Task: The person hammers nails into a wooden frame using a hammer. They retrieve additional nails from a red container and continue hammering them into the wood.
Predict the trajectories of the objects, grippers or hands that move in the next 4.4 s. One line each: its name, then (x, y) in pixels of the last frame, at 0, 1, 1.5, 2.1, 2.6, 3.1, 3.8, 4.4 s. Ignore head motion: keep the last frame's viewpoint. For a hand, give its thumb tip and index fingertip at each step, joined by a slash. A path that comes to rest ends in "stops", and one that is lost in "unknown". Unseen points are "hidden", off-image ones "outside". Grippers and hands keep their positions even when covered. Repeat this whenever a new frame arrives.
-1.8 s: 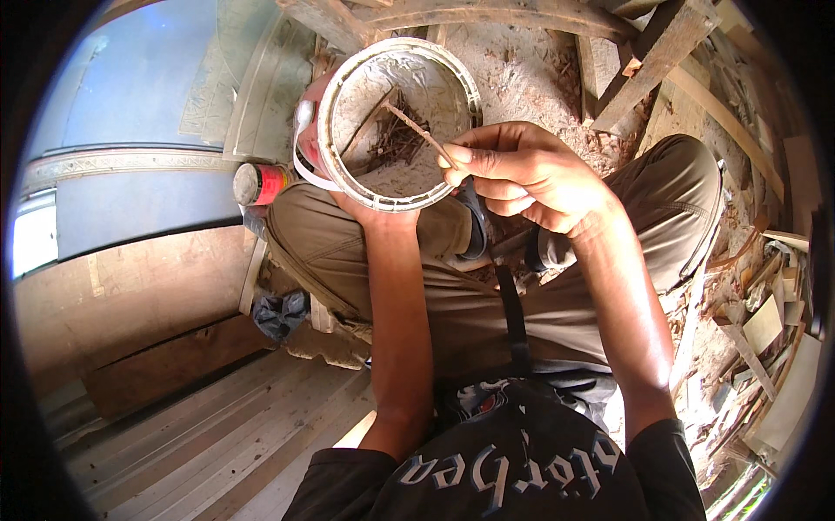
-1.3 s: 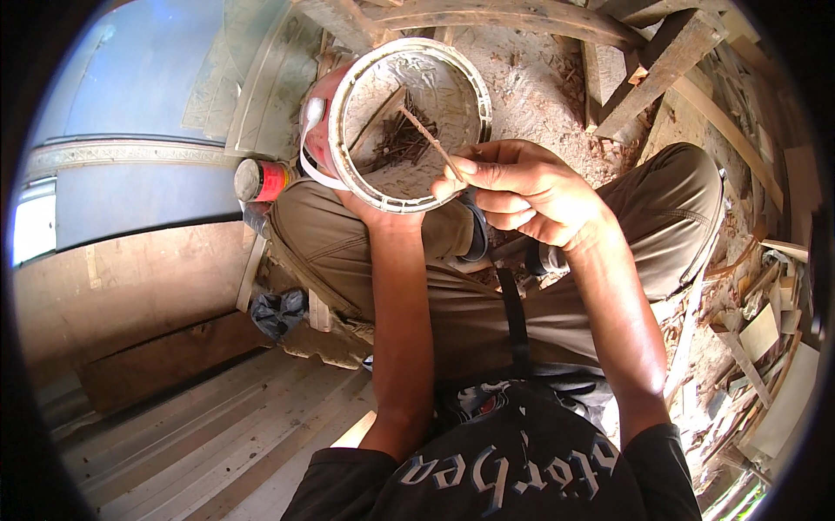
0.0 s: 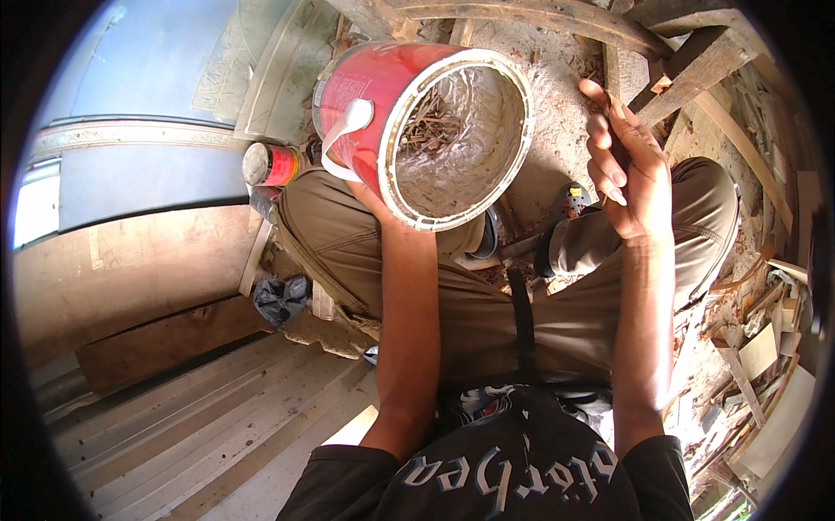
bunch of rusty nails: (608, 167) hidden hidden hidden (409, 129) (421, 133) (589, 155) hidden
right hand: (626, 104)/(586, 93) (621, 116)/(594, 104) (441, 130)/(431, 118) (439, 123)/(432, 119) (410, 130)/(406, 130) (427, 133)/(417, 127) (598, 119)/(564, 80) (482, 146)/(476, 129)

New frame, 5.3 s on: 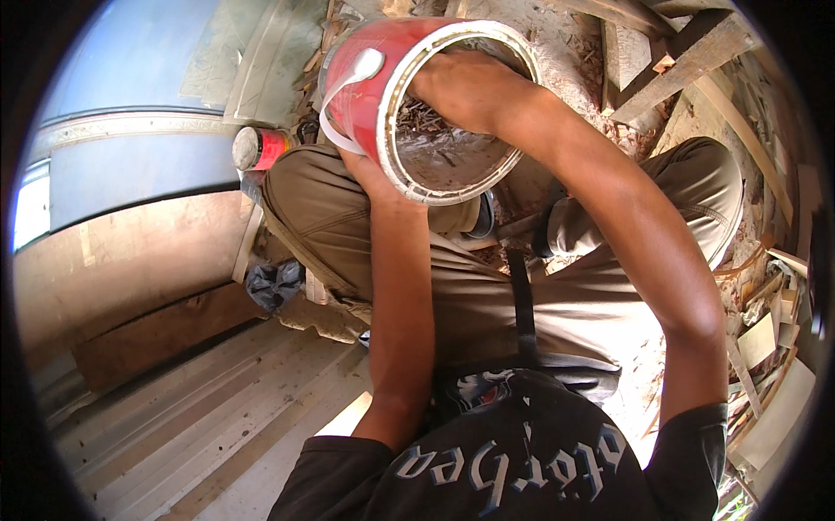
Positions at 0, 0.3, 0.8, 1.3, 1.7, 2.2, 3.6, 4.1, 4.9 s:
red plastic bucket with white rim: (428, 109) (427, 112) (430, 104) (419, 112) (424, 108) (423, 108) (413, 100) (422, 109) (426, 107)
left hand: (338, 108)/(367, 75) (331, 114)/(357, 79) (333, 107)/(360, 71) (324, 101)/(356, 60) (324, 99)/(360, 54) (332, 106)/(369, 67) (336, 95)/(377, 53) (334, 119)/(367, 81) (335, 109)/(369, 73)
right hand: (429, 89)/(427, 92) (431, 93)/(424, 94) (439, 87)/(423, 72) (530, 93)/(521, 102) (636, 77)/(627, 97) (464, 107)/(470, 99) (484, 91)/(465, 86) (493, 131)/(472, 123) (442, 111)/(437, 107)

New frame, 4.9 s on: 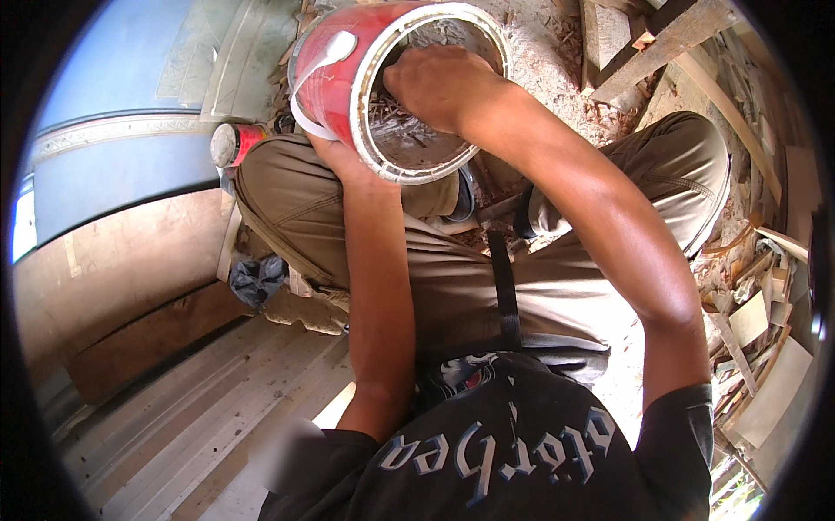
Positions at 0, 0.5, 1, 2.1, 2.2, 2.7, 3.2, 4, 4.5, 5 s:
red plastic bucket with white rim: (399, 89) (393, 82) (384, 82) (383, 93) (381, 89) (385, 88) (388, 89) (380, 90) (370, 83) (390, 129)
bunch of rusty nails: hidden hidden (419, 53) (526, 105) (525, 103) (532, 88) (545, 75) (512, 32) hidden hidden
left hand: (307, 95)/(341, 58) (303, 92)/(342, 50) (299, 97)/(336, 53) (294, 113)/(329, 64) (293, 109)/(329, 61) (297, 108)/(328, 65) (299, 110)/(323, 71) (285, 108)/(321, 62) (299, 96)/(328, 52) (357, 157)/(369, 126)
right hand: (415, 91)/(410, 88) (414, 84)/(417, 80) (455, 71)/(455, 61) (560, 95)/(543, 121) (557, 94)/(539, 121) (556, 96)/(542, 113) (548, 91)/(540, 99) (524, 34)/(508, 52) (409, 4)/(402, 17) (403, 78)/(413, 89)

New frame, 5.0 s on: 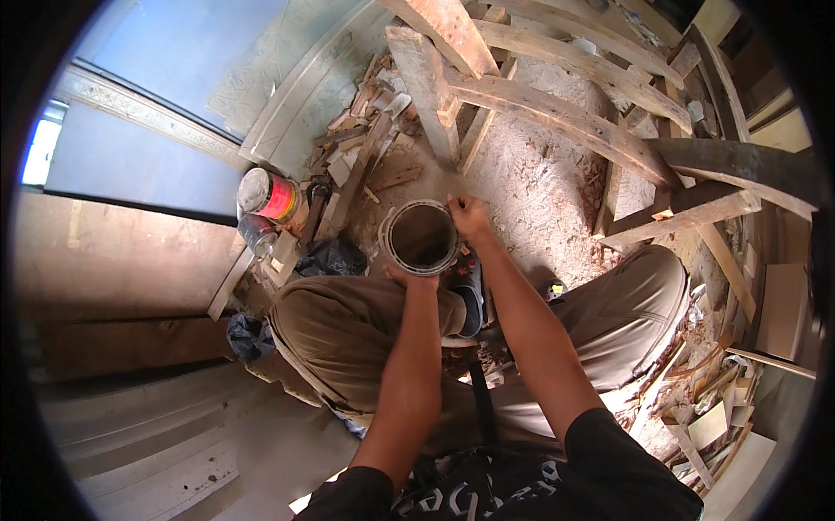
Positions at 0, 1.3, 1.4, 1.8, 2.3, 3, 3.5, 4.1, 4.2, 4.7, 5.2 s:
red plastic bucket with white rim: (421, 238) (424, 220) stops
bunch of rusty nails: hidden (564, 190) (581, 195) (606, 206) (600, 219) (626, 213) (624, 206) (584, 193) (572, 204) (539, 228) (508, 220)
left hand: (385, 255)/(403, 229) (534, 168)/(548, 163) (554, 174)/(565, 171) (598, 199)/(597, 187) (584, 203)/(591, 201) (589, 199)/(590, 201) (601, 213)/(601, 217) (575, 196)/(575, 200) (555, 195)/(554, 200) (437, 207)/(438, 205) (424, 206)/(422, 210)
right hand: (448, 195)/(453, 206) (572, 202)/(567, 186) (591, 204)/(587, 191) (615, 211)/(607, 207) (612, 213)/(607, 211) (700, 192)/(637, 154) (693, 191)/(630, 155) (593, 187)/(586, 196) (580, 194)/(575, 205) (538, 225)/(544, 233) (505, 215)/(511, 222)

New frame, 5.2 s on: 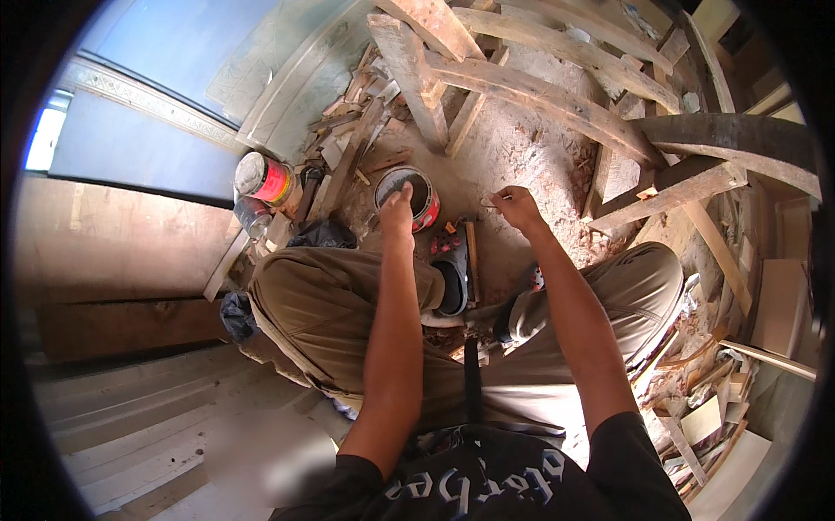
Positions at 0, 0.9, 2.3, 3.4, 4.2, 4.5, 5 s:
bunch of rusty nails: (492, 199) (543, 175) (515, 173) (480, 180) (463, 161) (469, 160) (461, 152)
left hand: (408, 185)/(407, 190) (469, 175)/(472, 177) (430, 204)/(428, 205) (475, 183)/(474, 184) (465, 142)/(466, 146) (472, 146)/(467, 150) (458, 139)/(451, 148)
right hand: (489, 195)/(496, 202) (562, 166)/(532, 164) (523, 172)/(509, 164) (495, 173)/(478, 168) (466, 166)/(463, 166) (475, 168)/(473, 165) (473, 157)/(477, 151)

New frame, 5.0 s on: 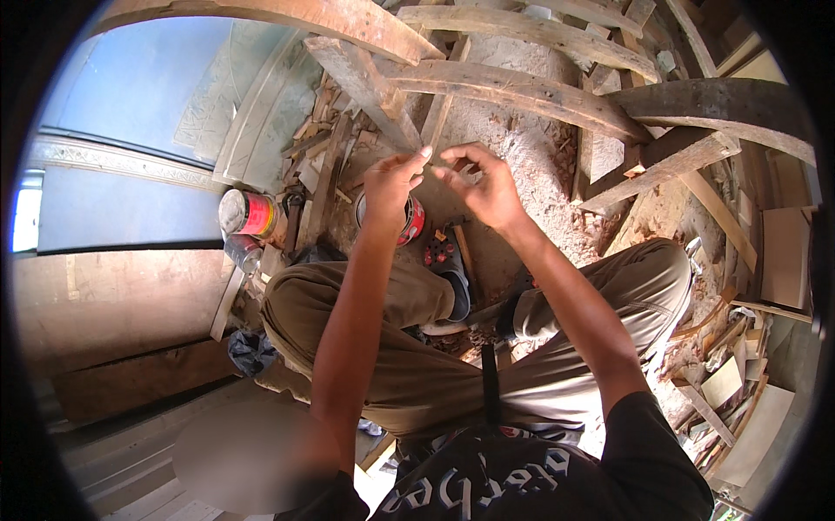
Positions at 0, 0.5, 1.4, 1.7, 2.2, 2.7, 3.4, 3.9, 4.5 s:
bunch of rusty nails: (432, 163) (437, 174) (437, 189) (445, 191) (451, 198) (438, 170) (424, 155) (479, 118) (546, 88)
hammer with wooden handle: (466, 257) (466, 257) (466, 257) (466, 257) (466, 257) (466, 257) (465, 254) (492, 234) (535, 227)
left hand: (426, 149)/(421, 159) (430, 155)/(429, 159) (434, 166)/(435, 173) (432, 166)/(438, 171) (437, 165)/(442, 177) (417, 160)/(423, 164) (423, 171)/(427, 170) (481, 131)/(481, 126) (524, 93)/(532, 87)
right hand: (445, 166)/(448, 159) (446, 184)/(446, 181) (438, 190)/(436, 184) (443, 185)/(439, 186) (446, 181)/(440, 186) (466, 215)/(476, 224) (460, 266)/(470, 263) (482, 237)/(491, 247) (521, 238)/(530, 240)

